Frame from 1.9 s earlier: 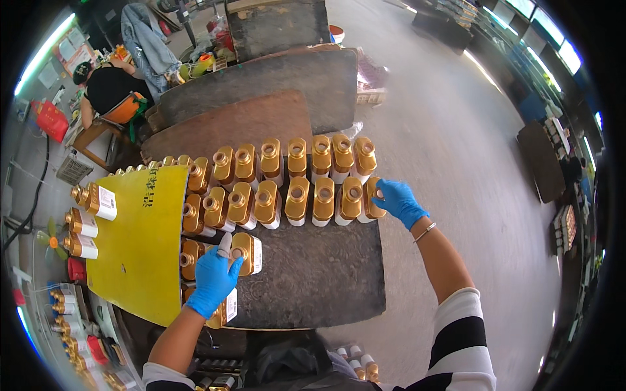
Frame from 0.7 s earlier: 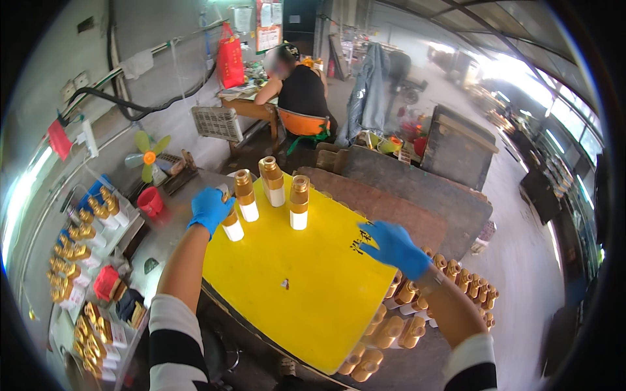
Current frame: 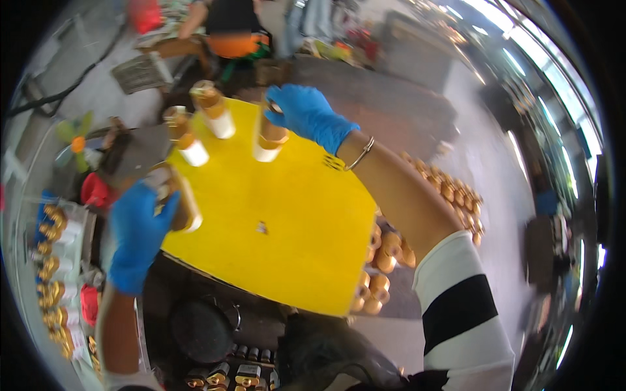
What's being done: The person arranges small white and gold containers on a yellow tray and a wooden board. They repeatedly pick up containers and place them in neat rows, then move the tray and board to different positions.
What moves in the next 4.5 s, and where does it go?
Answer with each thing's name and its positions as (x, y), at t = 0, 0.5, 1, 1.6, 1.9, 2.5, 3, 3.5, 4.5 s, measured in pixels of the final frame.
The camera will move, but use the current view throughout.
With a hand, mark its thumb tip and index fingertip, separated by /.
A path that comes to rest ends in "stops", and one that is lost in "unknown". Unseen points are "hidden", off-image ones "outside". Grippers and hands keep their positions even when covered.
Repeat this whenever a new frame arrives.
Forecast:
white and gold bottle: (176, 198) (432, 334) (422, 259) (417, 246) (423, 249) stops
white and gold bottle: (271, 132) (480, 266) (446, 269) (433, 248) stops
white and gold bottle: (186, 137) (186, 137) (186, 137) (186, 137) (186, 137) (190, 141) (165, 207) (187, 354) (444, 287)
white and gold bottle: (212, 109) (212, 109) (212, 109) (212, 109) (212, 109) (212, 109) (212, 109) (214, 116) (473, 282)
left hand: (171, 195)/(164, 177) (428, 357)/(435, 337) (424, 265)/(422, 258) (419, 252)/(415, 244) (423, 239)/(418, 229) (188, 117)/(176, 117) (147, 206)/(136, 201) (192, 369)/(175, 369) (472, 288)/(472, 279)
right hand: (269, 114)/(276, 105) (481, 263)/(485, 252) (444, 274)/(448, 268) (428, 251)/(433, 244) (436, 253)/(440, 237) (412, 227)/(412, 212) (213, 95)/(212, 72) (215, 105)/(217, 92) (477, 284)/(480, 275)

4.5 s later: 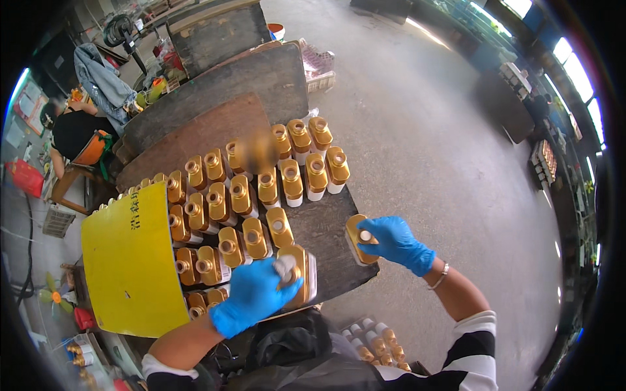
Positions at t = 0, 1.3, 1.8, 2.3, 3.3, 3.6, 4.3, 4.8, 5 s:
yellow board with black characters: (132, 264) (132, 264) (132, 264) (138, 267) (85, 314) (143, 334) (197, 326) (188, 327) (182, 326)
white and gold bottle: (295, 276) (299, 213) (302, 223) stops
white and gold bottle: (361, 239) (322, 211) (325, 216) stops
left hand: (299, 280)/(291, 269) (307, 219)/(291, 199) (157, 338)/(159, 341) (164, 315)/(164, 309) (168, 382)/(158, 367) outside outside outside/(308, 390) outside
right hand: (361, 244)/(362, 229) (322, 215)/(323, 195) (354, 239)/(355, 230) (269, 306)/(265, 297) (112, 343)/(111, 335) (169, 356)/(176, 350) (207, 336)/(208, 330) (213, 338)/(197, 333) (228, 341)/(216, 339)

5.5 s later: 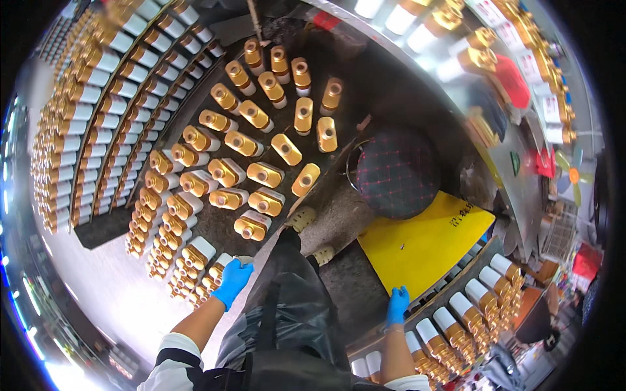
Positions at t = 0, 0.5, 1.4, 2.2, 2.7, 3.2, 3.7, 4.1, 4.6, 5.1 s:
white and gold bottle: (252, 226) (253, 225) (246, 239) (363, 381) outside outside outside (346, 389) outside (343, 385)
white and gold bottle: (266, 201) (264, 199) (280, 213) outside outside outside outside outside stops
left hand: (250, 263)/(248, 258) (261, 237)/(249, 240) (249, 256)/(244, 246) outside outside outside outside outside/(348, 390) outside (259, 320)/(270, 313)
right hand: (394, 285)/(401, 281) (267, 210)/(264, 206) (275, 238)/(278, 235) outside outside outside outside outside outside (341, 387)/(358, 388)

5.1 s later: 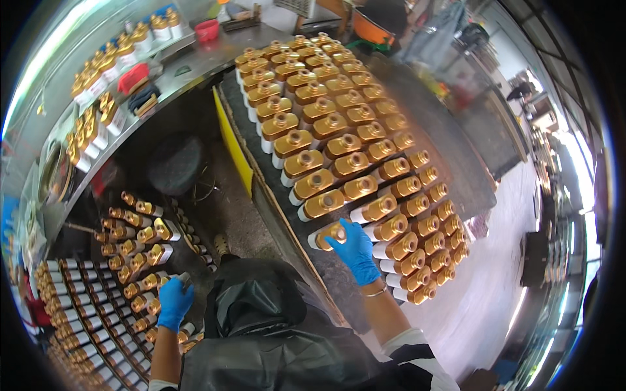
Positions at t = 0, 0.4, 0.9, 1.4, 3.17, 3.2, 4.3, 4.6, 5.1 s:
white and gold bottle: (158, 254) (158, 254) (158, 254) (158, 254) (227, 248) (235, 250) (349, 248) stops
white and gold bottle: (166, 230) (166, 230) (166, 230) (166, 230) (278, 262) (286, 266) (360, 271) (367, 271) (367, 266)
left hand: (192, 288)/(188, 277) (190, 310)/(186, 302) (189, 298)/(188, 293) (160, 262)/(158, 270) (214, 272)/(207, 264) (221, 275)/(213, 266) (342, 254)/(347, 245) (343, 255)/(351, 238) (212, 296)/(212, 294)
right hand: (328, 238)/(343, 218) (337, 233)/(347, 229) (358, 239)/(375, 220) (187, 236)/(179, 224) (263, 285)/(267, 281) (272, 289)/(275, 285) (356, 276)/(365, 267) (365, 277)/(376, 267) (374, 284)/(384, 262)

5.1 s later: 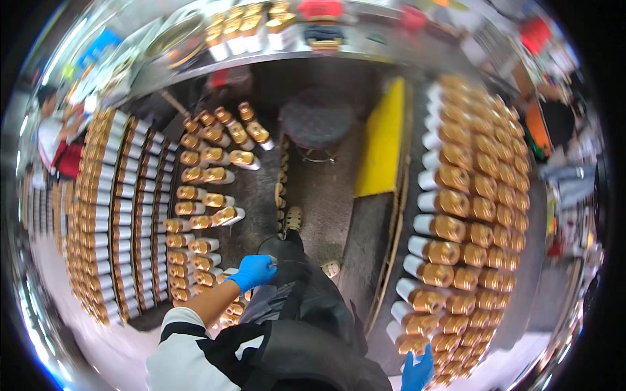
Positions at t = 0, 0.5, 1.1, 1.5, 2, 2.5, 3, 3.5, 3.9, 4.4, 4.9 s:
white and gold bottle: (226, 216) (226, 216) (226, 218) (227, 217) (252, 189) (386, 266) (409, 386) (402, 351) stops
white and gold bottle: (245, 159) (245, 159) (241, 162) (241, 162) (298, 179) (415, 363) outside (399, 380) (405, 377) outside outside
left hand: (276, 267)/(275, 264) (230, 225)/(222, 229) (229, 219)/(226, 229) (232, 221)/(227, 228) (252, 208)/(248, 198) (369, 265)/(374, 260) (399, 386)/(416, 389) (397, 355)/(405, 352) (397, 353)/(407, 350) (399, 358)/(410, 354) (419, 370)/(430, 373)
right hand: (410, 356)/(431, 346) (291, 195)/(281, 180) (247, 160)/(246, 160) (249, 169)/(250, 165) (296, 207)/(300, 201) (382, 370)/(390, 366) outside (391, 369)/(394, 372) (393, 366)/(398, 370) (355, 369)/(359, 385) (270, 265)/(265, 265)

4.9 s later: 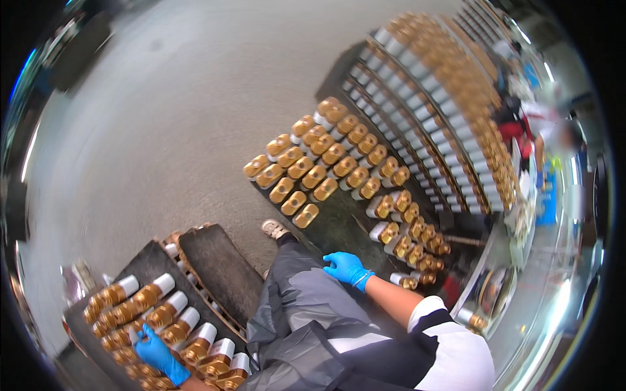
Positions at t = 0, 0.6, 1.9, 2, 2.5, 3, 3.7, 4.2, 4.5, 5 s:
white and gold bottle: (384, 233) (384, 233) (323, 220) (270, 223) (131, 287) (126, 284) (128, 292) stops
left hand: (143, 326)/(131, 328) (191, 250)/(190, 247) (237, 363)/(228, 358) (242, 372)/(234, 369) (279, 382)/(266, 384) (288, 355)/(289, 359) (293, 338)/(291, 335) (315, 332)/(317, 330) (315, 352)/(320, 343) (315, 347)/(321, 335)
right hand: (325, 270)/(325, 259) (382, 223)/(393, 211) (338, 214)/(333, 203) (296, 213)/(278, 207) (135, 269)/(130, 267) (133, 272)/(128, 267) (162, 206)/(150, 210) (177, 209)/(169, 216) (176, 189)/(167, 194) (197, 219)/(196, 218)

